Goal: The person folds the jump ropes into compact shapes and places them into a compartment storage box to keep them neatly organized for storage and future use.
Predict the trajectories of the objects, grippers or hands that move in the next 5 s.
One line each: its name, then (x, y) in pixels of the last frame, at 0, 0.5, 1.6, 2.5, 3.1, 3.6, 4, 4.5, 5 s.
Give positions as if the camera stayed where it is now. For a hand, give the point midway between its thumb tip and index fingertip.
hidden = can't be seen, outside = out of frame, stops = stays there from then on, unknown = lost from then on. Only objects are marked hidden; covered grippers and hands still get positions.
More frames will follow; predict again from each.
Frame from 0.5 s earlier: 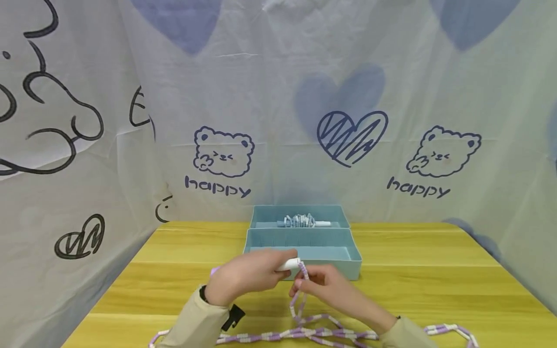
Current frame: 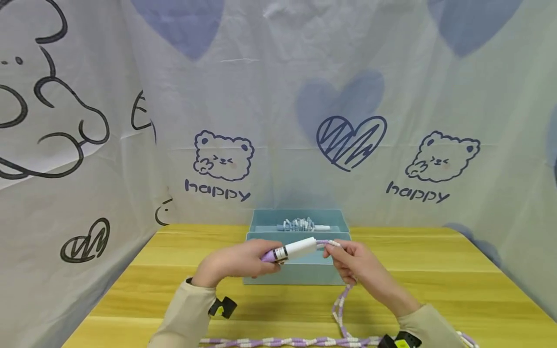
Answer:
purple and white beaded jump rope: (313, 247) (289, 232) (322, 266) (308, 273) (301, 261) (301, 252) (296, 250) (297, 251) (306, 265)
left hand: (280, 263) (232, 240) (314, 278) (284, 281) (288, 269) (292, 256) (290, 253) (287, 256) (290, 269)
right hand: (321, 252) (354, 238) (312, 269) (320, 267) (312, 286) (304, 261) (295, 275) (295, 292) (300, 279)

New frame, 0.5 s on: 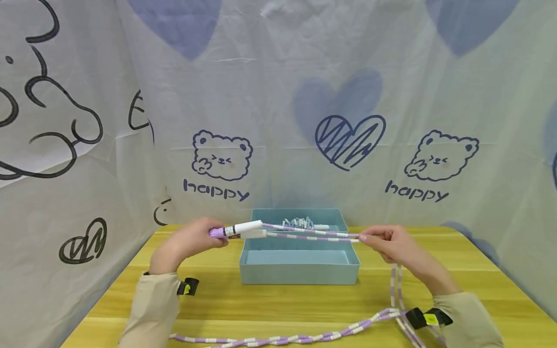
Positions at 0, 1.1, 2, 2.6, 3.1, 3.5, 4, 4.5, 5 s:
purple and white beaded jump rope: (287, 232) (321, 266) (307, 273) (300, 260) (300, 252) (294, 250) (296, 251) (305, 265) (307, 275)
left hand: (230, 240) (313, 278) (283, 281) (286, 269) (290, 256) (288, 253) (286, 256) (289, 269) (306, 274)
right hand: (353, 237) (311, 269) (319, 267) (310, 286) (302, 261) (293, 275) (294, 292) (299, 279) (304, 267)

